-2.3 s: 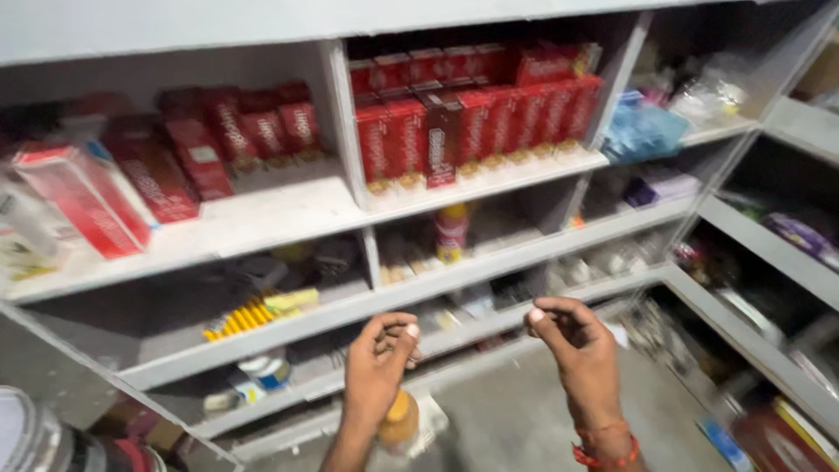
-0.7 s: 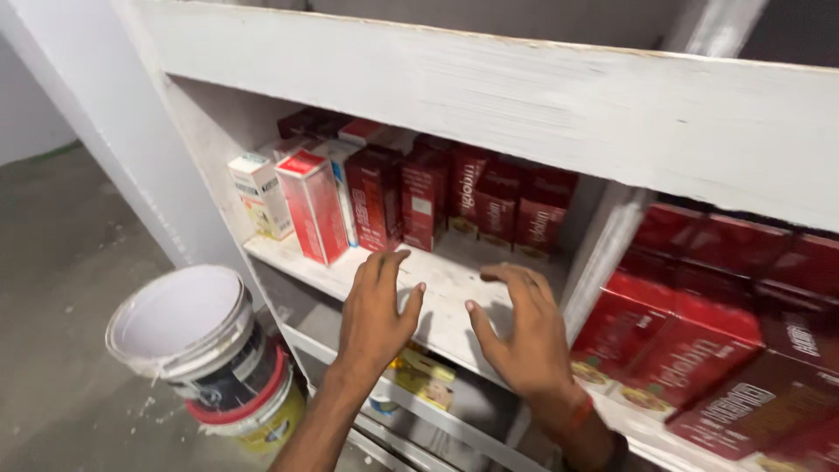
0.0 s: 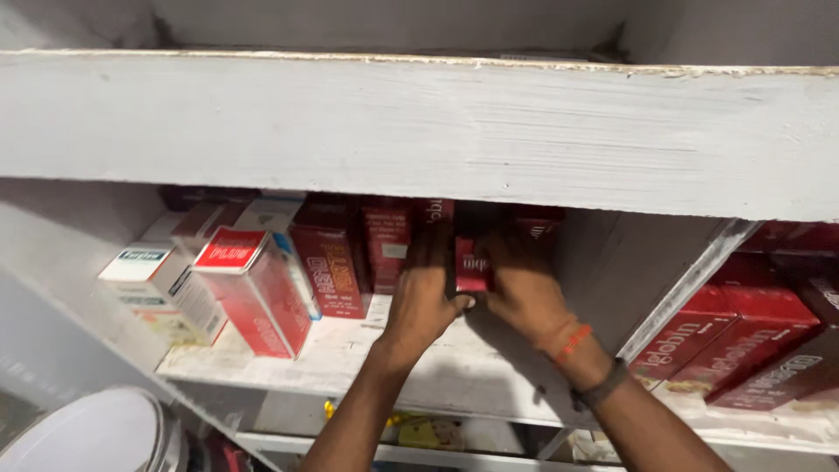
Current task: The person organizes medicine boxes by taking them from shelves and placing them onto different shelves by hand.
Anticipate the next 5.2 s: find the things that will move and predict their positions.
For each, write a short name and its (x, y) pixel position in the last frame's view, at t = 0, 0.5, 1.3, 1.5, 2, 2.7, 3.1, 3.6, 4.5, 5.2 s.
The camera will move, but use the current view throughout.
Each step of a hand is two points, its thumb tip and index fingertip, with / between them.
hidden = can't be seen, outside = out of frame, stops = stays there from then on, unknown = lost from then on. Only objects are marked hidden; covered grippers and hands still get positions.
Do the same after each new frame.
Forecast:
red Iglobin syrup box: (472, 266) (456, 289) outside outside outside hidden hidden hidden hidden hidden
red Iglobin syrup box: (535, 229) (535, 215) outside outside hidden hidden hidden hidden hidden hidden
left hand: (473, 300)/(442, 221) (472, 316)/(441, 258) outside outside unknown
right hand: (484, 284)/(478, 247) (524, 224)/(542, 179) outside outside unknown

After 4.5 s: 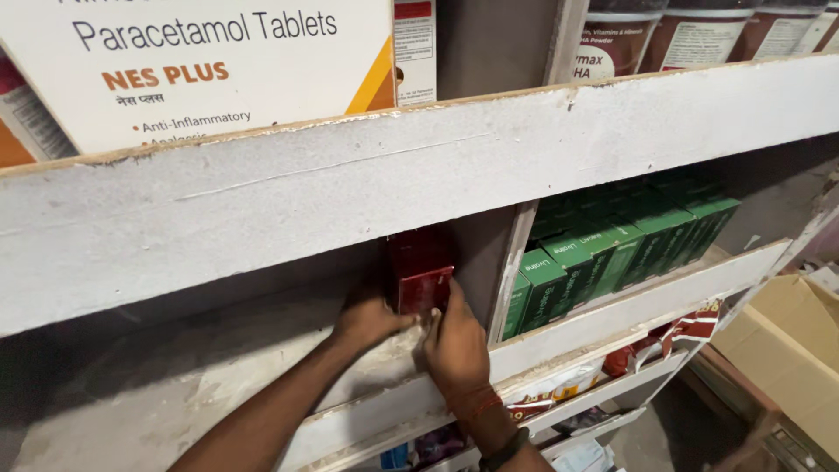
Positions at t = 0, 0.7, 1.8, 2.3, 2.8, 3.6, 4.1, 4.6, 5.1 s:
left hand: (419, 320)/(400, 272) (413, 311)/(408, 293) unknown
right hand: (435, 312)/(451, 277) (421, 323)/(422, 311) unknown

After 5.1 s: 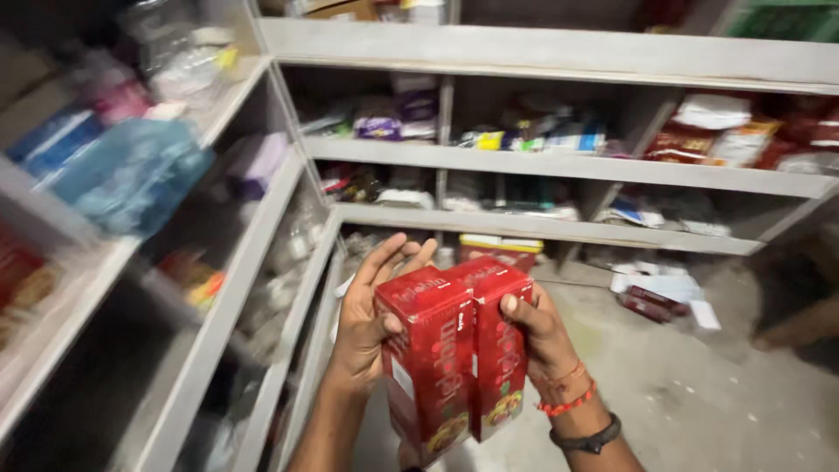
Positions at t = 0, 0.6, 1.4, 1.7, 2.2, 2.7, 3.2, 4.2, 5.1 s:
red Iglobin syrup box with white label: (427, 363) (572, 143) outside (693, 26) (699, 38) outside outside hidden hidden
red Iglobin syrup box: (497, 344) (617, 173) (744, 31) (750, 16) outside (715, 20) (713, 27) hidden hidden
left hand: (397, 326)/(400, 239) (591, 122)/(577, 80) outside (711, 9)/(681, 28) (699, 50)/(688, 51) (698, 64)/(682, 44) (695, 55)/(681, 16) (420, 249)/(408, 245) outside
right hand: (504, 301)/(476, 263) (635, 133)/(654, 119) (762, 10)/(780, 3) (768, 1)/outside outside (729, 2)/outside (721, 56)/(724, 49) (458, 178)/(450, 178) unknown

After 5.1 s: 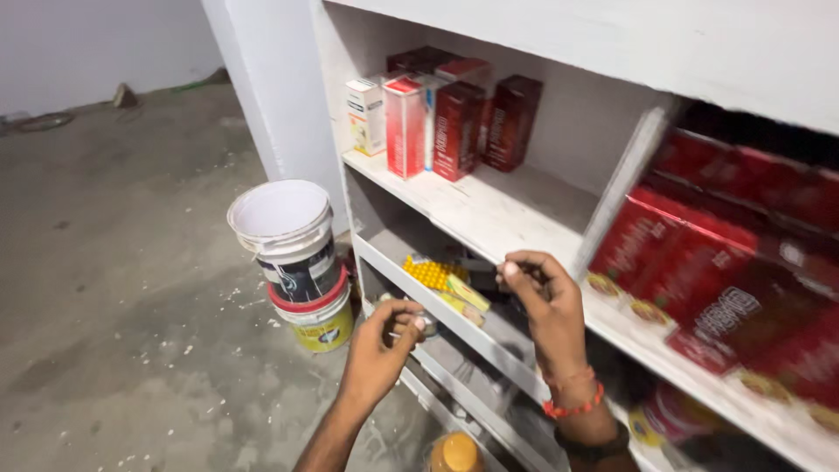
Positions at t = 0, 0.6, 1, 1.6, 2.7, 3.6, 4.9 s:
pink-red and white Hemo Plus box: (405, 127) (405, 127) (453, 119) (467, 184) hidden hidden hidden
maroon Hemo Forte box: (458, 131) (458, 131) (509, 134) (565, 213) hidden hidden hidden
left hand: (419, 331)/(418, 317) (401, 133)/(377, 100) (455, 143)/(430, 121) (473, 206)/(475, 196) unknown
right hand: (510, 277)/(508, 270) (448, 118)/(484, 88) (480, 148)/(500, 150) (533, 222)/(572, 217) unknown

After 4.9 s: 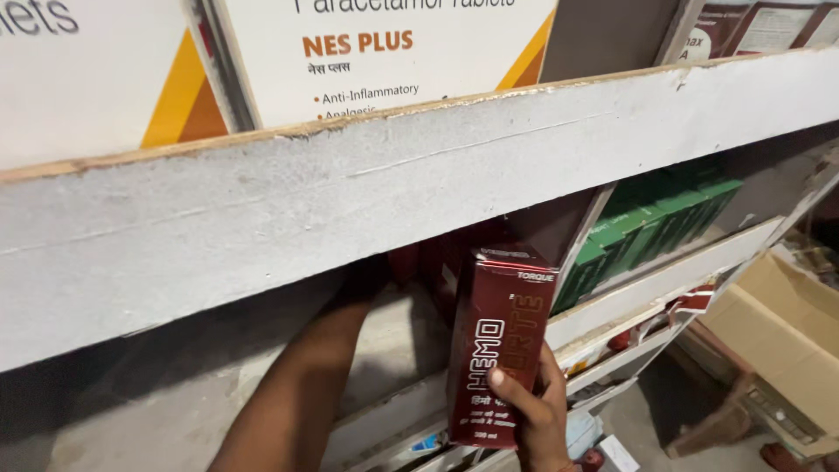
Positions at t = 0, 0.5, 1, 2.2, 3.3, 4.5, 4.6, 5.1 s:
pink-red and white Hemo Plus box: (404, 265) (394, 267) hidden (415, 289) hidden hidden hidden hidden
maroon Hemo Forte box: (498, 347) (497, 330) (439, 316) (455, 332) stops
left hand: (407, 242)/(390, 228) (399, 237)/(389, 237) (429, 361)/(431, 314) (318, 450)/(303, 424) unknown
right hand: (500, 376)/(504, 335) (496, 354)/(497, 328) (439, 323)/(475, 283) (440, 435)/(419, 440) unknown

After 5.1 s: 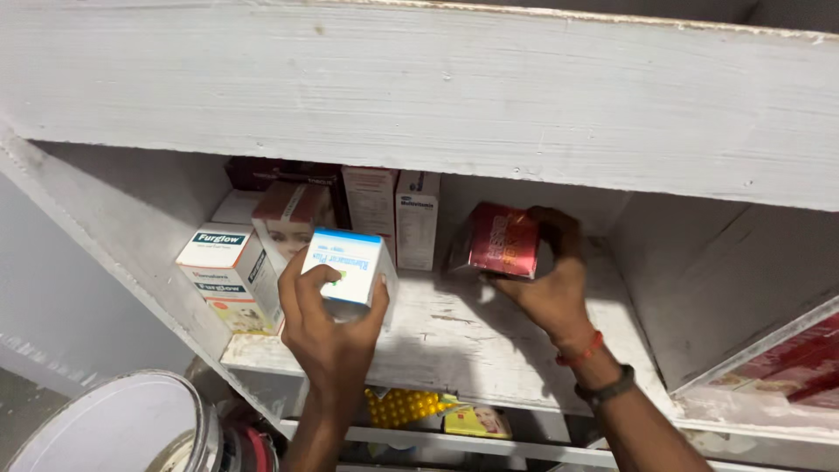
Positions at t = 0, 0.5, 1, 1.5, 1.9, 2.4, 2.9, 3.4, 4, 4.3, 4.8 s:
maroon Hemo Forte box: (498, 241) (502, 264) (535, 267) (727, 457) outside hidden hidden hidden hidden hidden hidden
white and blue Rheumacur Plus box: (347, 275) (393, 290) (404, 290) (456, 402) outside outside outside outside outside outside outside
left hand: (378, 279)/(336, 275) (425, 327)/(337, 259) (438, 340)/(372, 287) outside/(492, 424) outside outside outside unknown
right hand: (485, 272)/(527, 219) (491, 303)/(515, 252) (502, 317)/(533, 272) outside/(640, 447) outside outside unknown

